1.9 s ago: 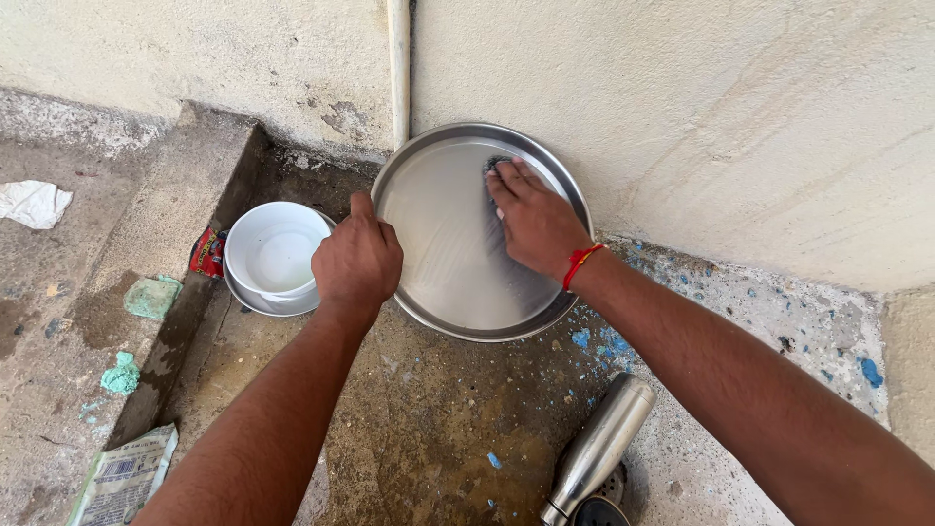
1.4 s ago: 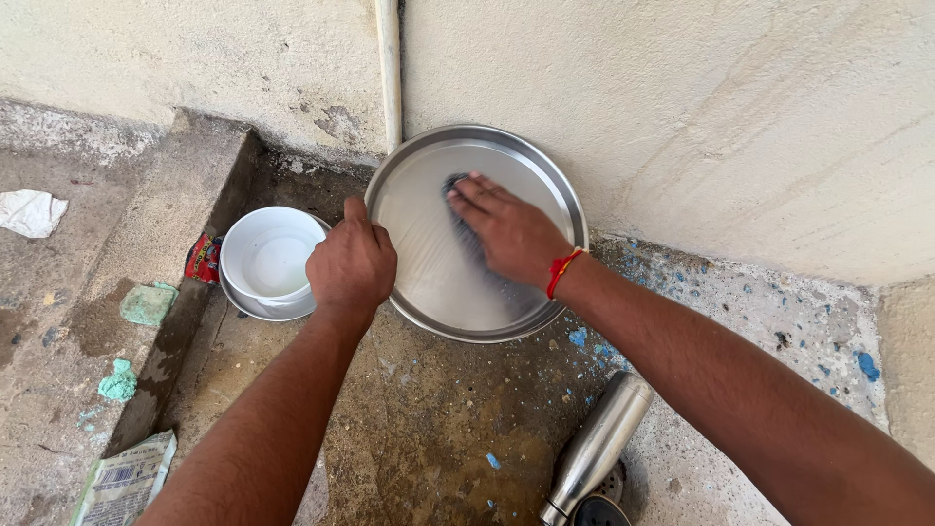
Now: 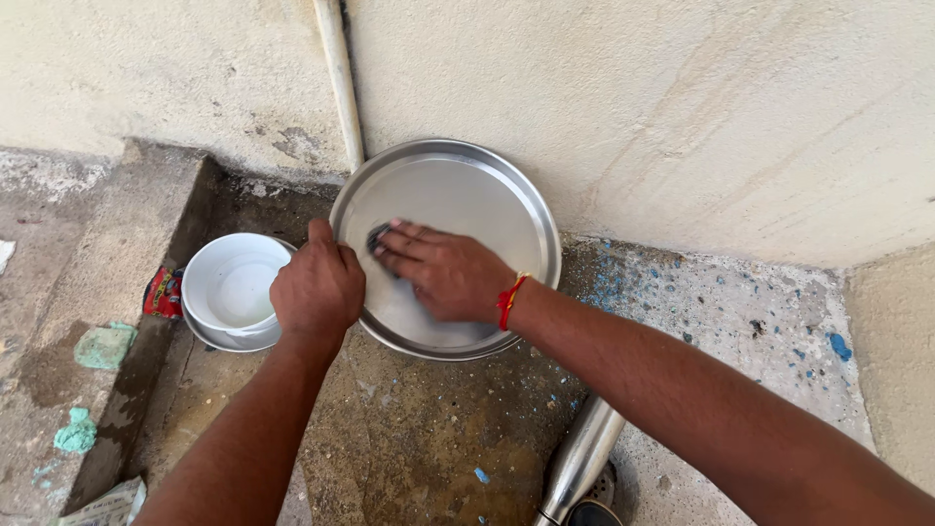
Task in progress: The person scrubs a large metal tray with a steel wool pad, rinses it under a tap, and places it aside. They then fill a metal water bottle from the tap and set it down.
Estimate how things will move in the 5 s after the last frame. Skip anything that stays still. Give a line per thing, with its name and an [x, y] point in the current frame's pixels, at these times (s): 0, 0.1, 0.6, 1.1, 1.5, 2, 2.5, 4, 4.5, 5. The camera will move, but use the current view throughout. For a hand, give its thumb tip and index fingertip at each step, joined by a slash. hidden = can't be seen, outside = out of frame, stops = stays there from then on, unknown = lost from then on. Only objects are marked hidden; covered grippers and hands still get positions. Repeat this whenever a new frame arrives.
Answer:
large round steel tray: [444, 248] [443, 251] [444, 253] [448, 254] [447, 254] [432, 262] [402, 268] [426, 241] [422, 244] [427, 234]
steel wool pad: [380, 240] [430, 199] [398, 184] [442, 326] [505, 223] [433, 196] [508, 169] [504, 155] [472, 137] [493, 136]
left hand: [341, 244]/[328, 246] [340, 246]/[326, 243] [326, 228]/[333, 251] [333, 229]/[334, 251] [344, 235]/[335, 241] [355, 198]/[352, 190] [330, 214]/[328, 185] [402, 219]/[393, 210] [377, 224]/[377, 213] [384, 226]/[371, 211]
right hand: [418, 271]/[386, 243] [451, 240]/[427, 204] [406, 232]/[392, 190] [489, 325]/[462, 348] [533, 245]/[502, 224] [438, 226]/[425, 186] [490, 198]/[477, 151] [484, 155]/[476, 133] [464, 151]/[482, 158] [505, 116]/[487, 141]

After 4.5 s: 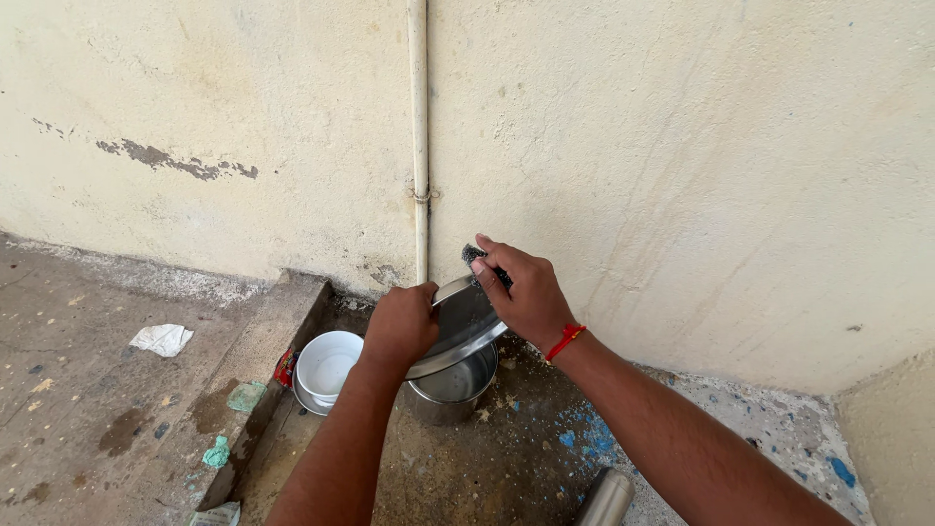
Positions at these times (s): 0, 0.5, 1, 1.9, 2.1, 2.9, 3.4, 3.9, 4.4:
steel wool pad: [482, 262] [501, 263] [505, 259] [500, 264] [527, 275] [495, 267] [472, 261] [503, 261] hidden
left hand: [433, 311]/[434, 305] [437, 311]/[431, 303] [436, 300]/[434, 294] [452, 293]/[442, 289] [451, 293]/[436, 291] [444, 287]/[427, 290] [442, 288]/[425, 294] [432, 297]/[415, 300] [467, 291]/[457, 288]
right hand: [477, 268]/[488, 272] [507, 252]/[498, 266] [513, 247]/[501, 261] [511, 256]/[504, 269] [536, 260]/[522, 277] [539, 259]/[526, 276] [478, 254]/[480, 263] [516, 251]/[505, 263] [484, 256]/[484, 265]

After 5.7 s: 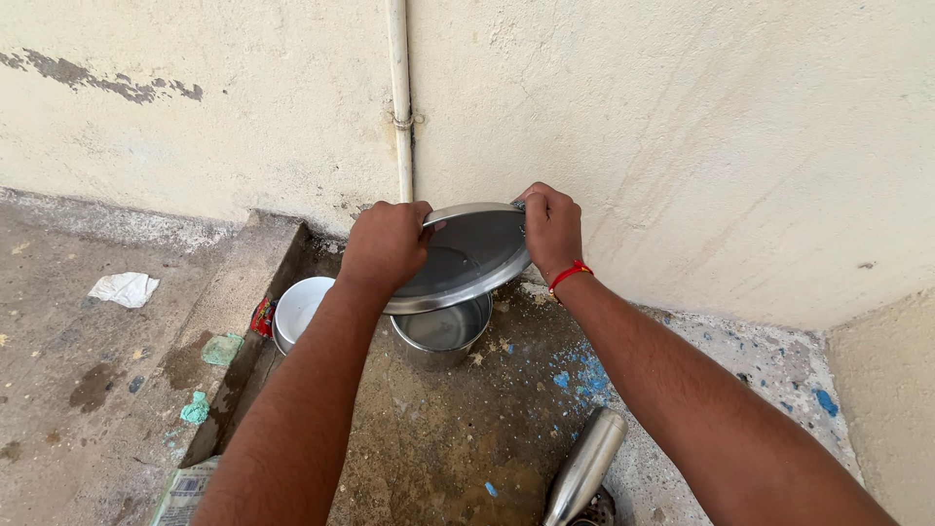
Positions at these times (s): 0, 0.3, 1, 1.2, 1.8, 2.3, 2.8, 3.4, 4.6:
steel wool pad: [519, 206] [516, 206] [451, 205] [492, 198] [526, 205] [504, 200] [524, 207] [521, 205] hidden
left hand: [430, 232]/[421, 231] [434, 230]/[421, 230] [407, 241]/[409, 232] [404, 239]/[404, 236] [438, 229]/[421, 224] [451, 223]/[453, 221] [412, 230]/[396, 231] [410, 219]/[419, 212] [408, 222]/[402, 228]
right hand: [535, 194]/[518, 209] [530, 195]/[515, 210] [457, 194]/[457, 201] [510, 187]/[498, 202] [543, 196]/[521, 210] [519, 180]/[504, 193] [539, 196]/[519, 211] [537, 194]/[520, 214] [549, 206]/[535, 231]

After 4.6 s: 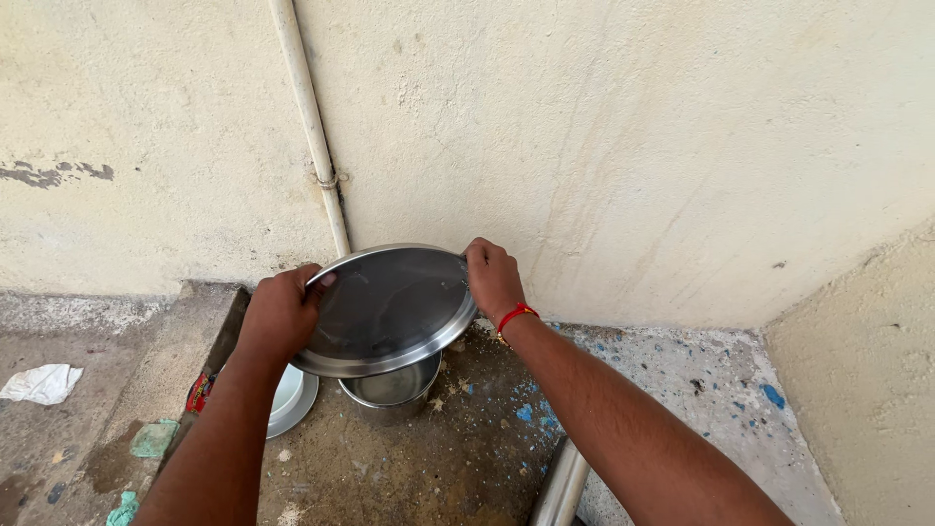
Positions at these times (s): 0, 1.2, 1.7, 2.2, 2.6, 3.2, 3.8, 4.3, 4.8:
large round steel tray: [384, 310] [389, 306] [396, 307] [395, 312] [384, 271] [367, 294] [350, 319] [352, 290] [292, 301]
steel wool pad: hidden hidden [443, 246] [442, 204] [440, 151] [369, 268] [381, 259] [296, 356] [391, 319]
left hand: [333, 275]/[329, 282] [367, 269]/[345, 273] [378, 268]/[376, 263] [343, 271]/[337, 274] [277, 225]/[288, 268] [233, 268]/[252, 303] [216, 271]/[242, 325] [218, 256]/[243, 299] [121, 242]/[177, 312]
right hand: [475, 243]/[466, 268] [472, 236]/[464, 260] [453, 233]/[449, 251] [491, 242]/[484, 268] [467, 131]/[449, 141] [348, 280]/[385, 271] [420, 284]/[373, 231] [346, 352]/[277, 317] [408, 330]/[376, 287]

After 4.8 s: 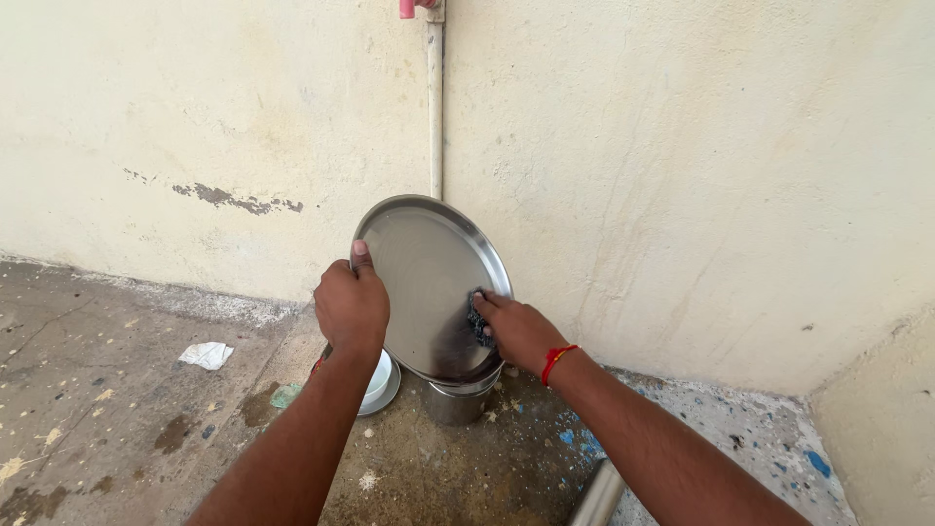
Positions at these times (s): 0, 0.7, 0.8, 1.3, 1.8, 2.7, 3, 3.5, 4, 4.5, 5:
large round steel tray: [431, 288] [488, 327] [475, 318] [481, 335] [462, 335] [501, 324] [501, 322] [441, 282] [485, 337] [426, 275] [445, 275]
steel wool pad: [481, 319] [499, 259] [516, 275] [470, 269] [483, 267] [434, 299] [523, 263] [450, 354] [470, 266] [445, 341] [417, 328]
left hand: [360, 240]/[369, 286] [415, 262]/[414, 304] [407, 257]/[408, 301] [431, 264]/[420, 299] [410, 259]/[400, 296] [405, 256]/[419, 292] [420, 256]/[427, 296] [363, 247]/[377, 286] [409, 267]/[417, 309] [354, 250]/[367, 289] [365, 252]/[382, 285]
right hand: [492, 328]/[474, 296] [521, 277]/[495, 246] [530, 291]/[518, 262] [476, 287]/[466, 247] [512, 284]/[479, 248] [463, 306]/[424, 293] [544, 287]/[518, 249] [470, 355]/[463, 343] [494, 284]/[467, 251] [475, 344]/[455, 328] [428, 337]/[400, 323]

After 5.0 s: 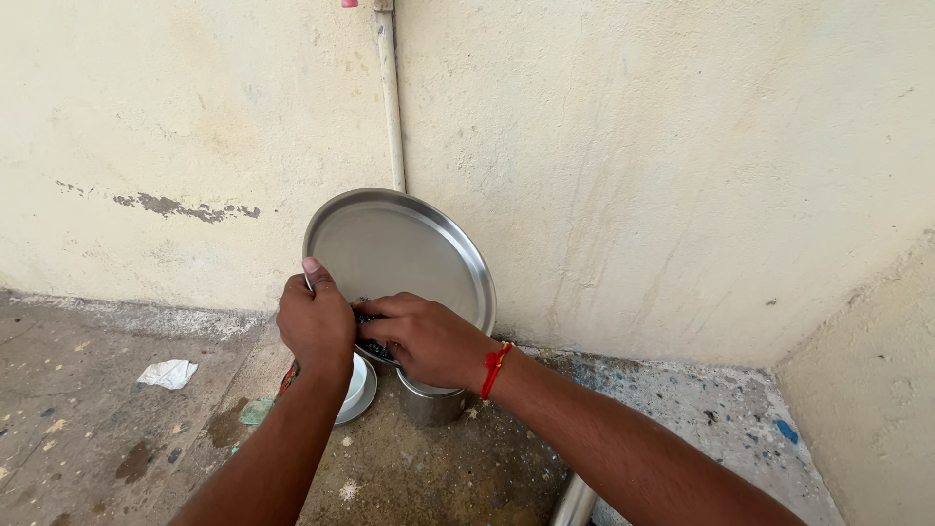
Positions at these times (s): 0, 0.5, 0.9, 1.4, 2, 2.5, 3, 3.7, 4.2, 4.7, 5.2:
large round steel tray: [399, 278] [421, 307] [426, 307] [415, 328] [438, 366] [432, 360] [452, 365] [457, 359] [449, 358] stops
steel wool pad: [373, 336] [458, 268] [376, 314] [439, 303] [452, 337] [451, 363] [438, 348] [447, 343] [421, 345] [436, 355] [444, 362]
left hand: [310, 260]/[333, 294] [335, 262]/[353, 299] [338, 267]/[354, 302] [330, 343]/[356, 342] [353, 361]/[375, 367] [369, 355]/[379, 366] [393, 352]/[384, 363] [398, 379]/[397, 345] [394, 375]/[392, 343] [416, 402]/[409, 334] [415, 403]/[408, 334]
right hand: [384, 344]/[354, 333] [462, 283]/[453, 258] [394, 348]/[369, 320] [454, 322]/[429, 295] [466, 352]/[444, 332] [469, 380]/[447, 355] [450, 367]/[433, 347] [465, 358]/[443, 339] [432, 365]/[419, 347] [451, 375]/[435, 349] [454, 383]/[444, 358]

